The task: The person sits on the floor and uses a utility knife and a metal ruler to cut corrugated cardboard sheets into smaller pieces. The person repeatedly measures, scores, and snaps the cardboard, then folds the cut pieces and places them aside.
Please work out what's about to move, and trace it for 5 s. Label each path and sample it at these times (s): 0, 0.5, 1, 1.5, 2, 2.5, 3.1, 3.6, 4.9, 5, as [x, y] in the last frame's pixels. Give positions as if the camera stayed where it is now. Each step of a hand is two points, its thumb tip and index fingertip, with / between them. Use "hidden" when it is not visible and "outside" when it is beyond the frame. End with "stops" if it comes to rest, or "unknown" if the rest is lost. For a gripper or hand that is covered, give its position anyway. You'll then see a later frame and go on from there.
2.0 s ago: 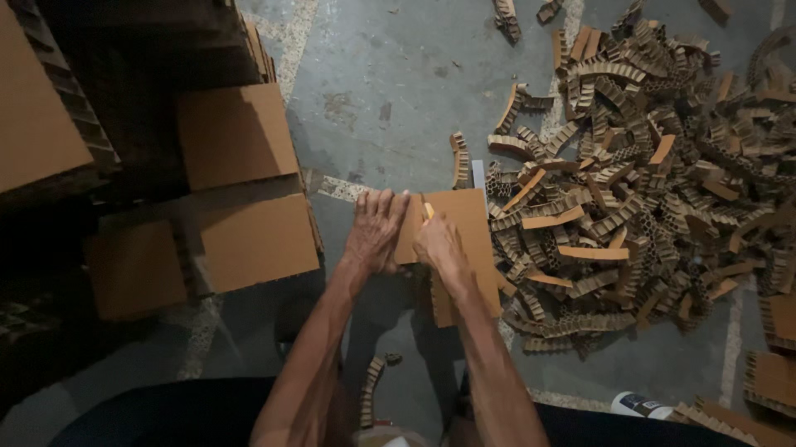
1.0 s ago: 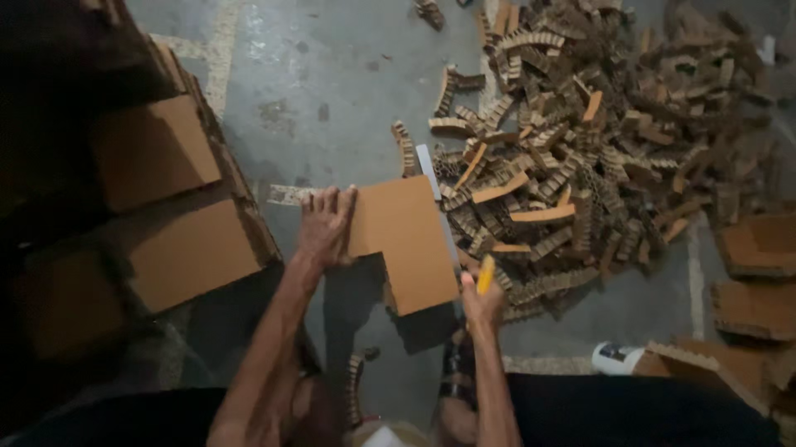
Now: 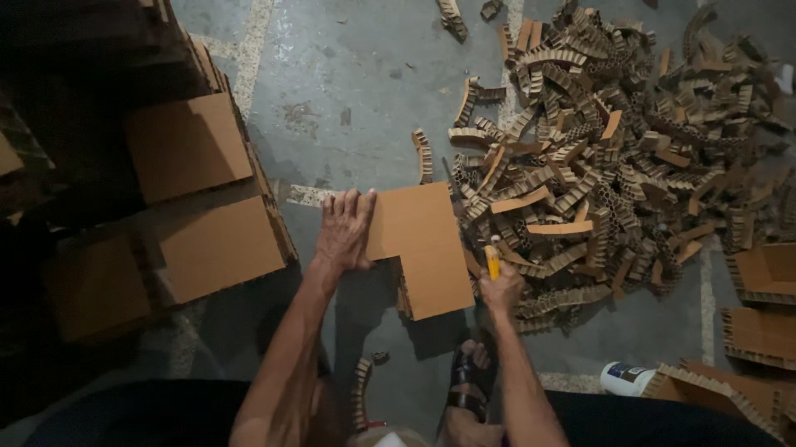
yellow utility knife: [493, 261] [484, 293] [513, 238] [583, 164] [535, 189] [456, 283] [448, 311] stops
metal ruler: [461, 214] [465, 235] [500, 193] [585, 107] [506, 142] [408, 226] [407, 233] stops
L-shaped honeycomb cardboard piece: [415, 233] [417, 228] [420, 222] [422, 217] [420, 218] [419, 228] [415, 225] stops
pile of honeycomb cardboard scraps: [597, 168] [597, 162] [605, 160] [632, 145] [628, 143] [611, 145] stops
left hand: [363, 258]/[370, 188] [370, 257]/[370, 187] [374, 247]/[375, 180] [380, 250]/[377, 178] [378, 256]/[376, 179] [377, 258]/[375, 184] [410, 265]/[391, 191] stops
right hand: [481, 270]/[492, 272] [471, 301]/[484, 295] [511, 248]/[525, 252] [566, 166]/[576, 163] [532, 202]/[540, 198] [440, 280]/[446, 265] [432, 307]/[438, 288] stops

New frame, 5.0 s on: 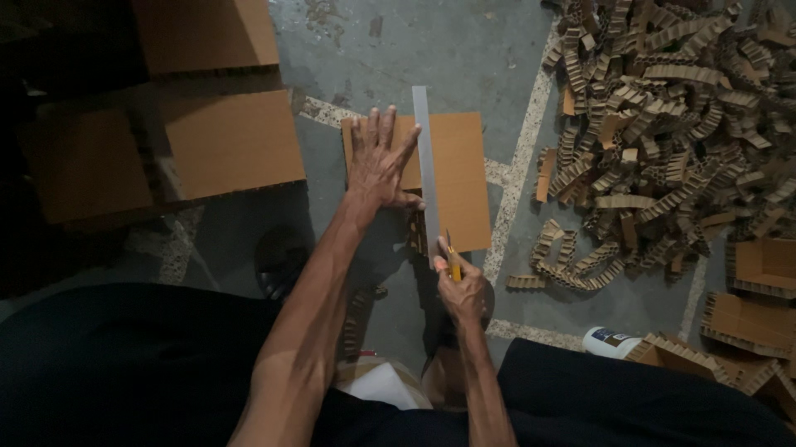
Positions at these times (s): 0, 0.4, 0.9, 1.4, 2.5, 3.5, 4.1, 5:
yellow utility knife: [454, 264] [454, 265] [456, 266] [453, 262] [436, 137] [446, 271] [471, 273] [437, 144]
metal ruler: [427, 174] [427, 175] [427, 176] [425, 175] [422, 176] [424, 175] [443, 187] [469, 144]
left hand: [423, 214]/[417, 125] [422, 215]/[419, 125] [422, 214]/[420, 125] [424, 218]/[417, 127] [416, 197]/[417, 125] [418, 214]/[413, 122] [405, 211]/[401, 115] [389, 192]/[397, 106]
right hand: [435, 257]/[444, 241] [436, 257]/[444, 237] [436, 260]/[445, 239] [436, 258]/[444, 238] [434, 150]/[440, 150] [449, 284]/[452, 277] [446, 265]/[454, 273] [437, 150]/[443, 158]

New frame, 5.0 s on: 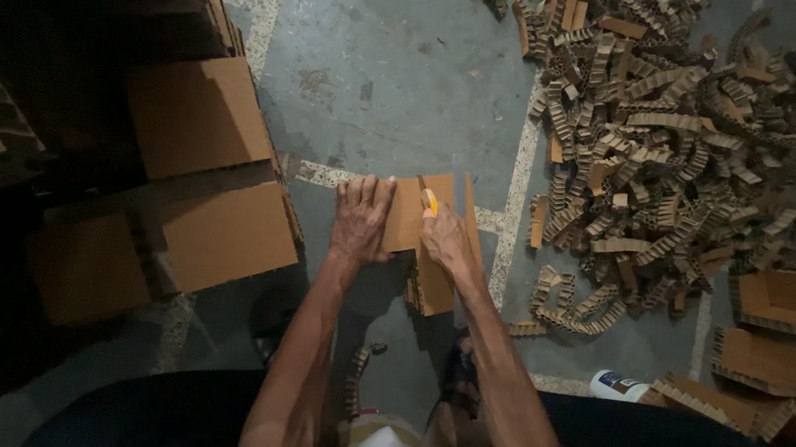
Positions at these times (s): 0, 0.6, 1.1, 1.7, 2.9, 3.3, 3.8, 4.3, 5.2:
yellow utility knife: [430, 202] [438, 278] [440, 317] [438, 334] [418, 204] [414, 195] [427, 302] [471, 327] [440, 213]
metal ruler: [460, 201] [459, 229] [458, 242] [457, 250] [457, 219] [459, 211] [456, 233] [454, 235] [459, 187]
left hand: [387, 254]/[389, 176] [391, 249]/[391, 178] [380, 258]/[389, 182] [385, 242]/[391, 175] [379, 253]/[391, 175] [380, 255]/[387, 175] [378, 250]/[383, 177] [401, 263]/[381, 175] [390, 285]/[402, 232]
right hand: [430, 210]/[436, 214] [433, 291]/[435, 299] [438, 333]/[446, 326] [434, 339]/[442, 339] [415, 211]/[423, 213] [410, 210]/[415, 214] [426, 308]/[429, 307] [457, 310]/[465, 309] [431, 225]/[439, 210]

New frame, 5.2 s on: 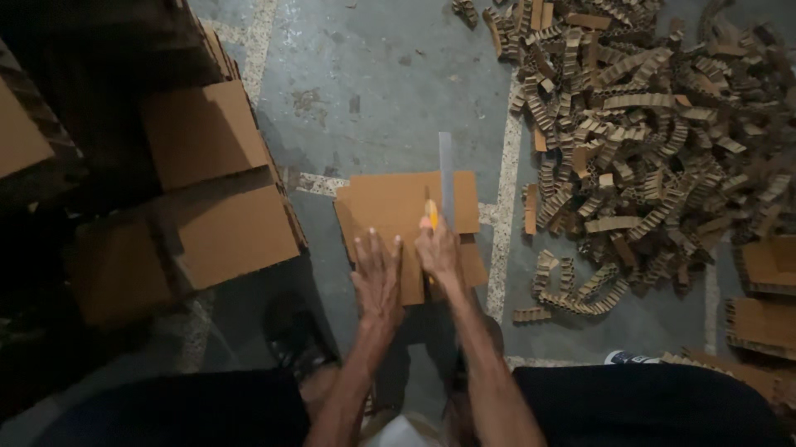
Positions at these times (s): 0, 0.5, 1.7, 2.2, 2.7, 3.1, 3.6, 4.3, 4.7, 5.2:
yellow utility knife: [432, 215] [428, 199] [440, 286] [449, 253] [443, 261] stops
metal ruler: [446, 189] [449, 193] [446, 211] [440, 213] [424, 217] stops
left hand: [391, 287]/[396, 233] [394, 298]/[398, 240] [413, 313]/[392, 247] [417, 239]/[395, 174] [424, 246]/[409, 177] [422, 248]/[408, 178] [422, 246]/[408, 177] [421, 248]/[408, 178] [422, 247]/[407, 177] [418, 249]/[414, 184]
right hand: [424, 226]/[431, 212] [423, 205]/[430, 214] [433, 288]/[439, 288] [437, 254]/[447, 243] [434, 258]/[441, 245] stops

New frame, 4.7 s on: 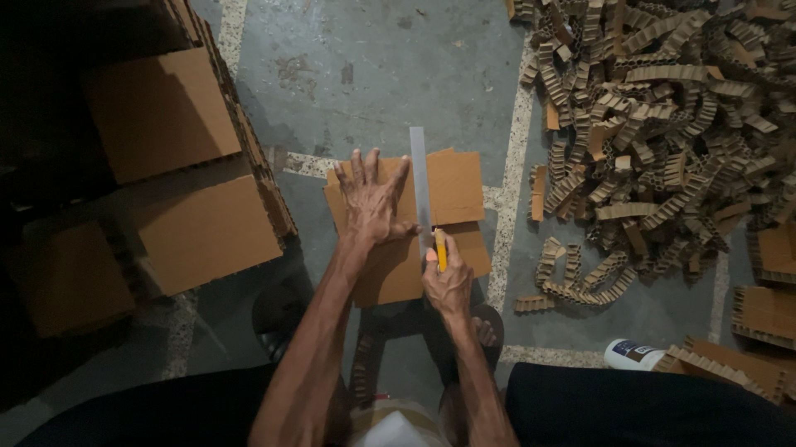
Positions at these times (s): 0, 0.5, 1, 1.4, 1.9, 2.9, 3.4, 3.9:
yellow utility knife: [440, 251] [440, 249] [440, 247] [441, 246] [436, 198] [445, 259] [473, 239] [441, 181]
metal ruler: [422, 202] [421, 202] [422, 201] [423, 209] [421, 215] [424, 204] [469, 186] [477, 171]
left hand: [421, 235]/[405, 156] [417, 236]/[414, 163] [418, 234]/[414, 162] [421, 233]/[415, 160] [412, 226]/[413, 163] [412, 227]/[413, 163] [411, 311]/[406, 216] [409, 298]/[414, 219]
right hand: [432, 250]/[440, 231] [431, 249]/[437, 230] [431, 247]/[439, 228] [430, 243]/[439, 225] [435, 202]/[439, 194] [433, 264]/[446, 262] [455, 245]/[471, 236] [436, 188]/[444, 190]

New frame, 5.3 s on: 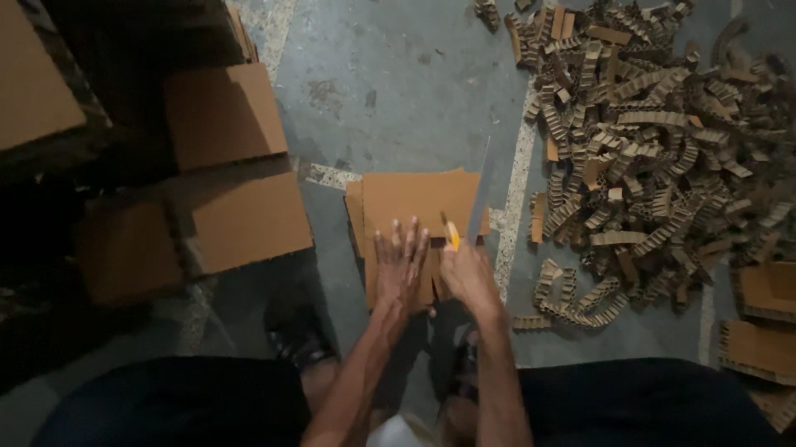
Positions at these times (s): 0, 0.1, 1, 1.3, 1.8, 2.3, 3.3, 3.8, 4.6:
yellow utility knife: [453, 235] [442, 216] [433, 231] [473, 257] [473, 269] [484, 298] [491, 302] hidden hidden
metal ruler: [480, 199] [483, 190] [490, 207] [527, 252] [509, 282] [651, 379] stops
L-shaped honeycomb cardboard piece: [413, 223] [412, 224] [410, 218] [409, 225] [377, 196] [421, 207] [426, 303] [430, 323] [438, 316]
narrow honeycomb cardboard strip: hidden hidden hidden hidden hidden hidden hidden [484, 327] [516, 267]
left hand: [425, 301]/[423, 231] [418, 277]/[424, 231] [419, 262]/[426, 223] [429, 289]/[392, 228] [364, 260]/[361, 257] [435, 285]/[413, 272] [428, 305]/[403, 266] [436, 324]/[419, 281] [438, 348]/[405, 283]
right hand: [450, 250]/[457, 258] [437, 233]/[445, 232] [431, 244]/[435, 247] [452, 267]/[470, 266] [461, 285]/[478, 274] [499, 266]/[491, 249] [522, 273]/[511, 248] [514, 279]/[460, 272] [470, 323]/[477, 283]

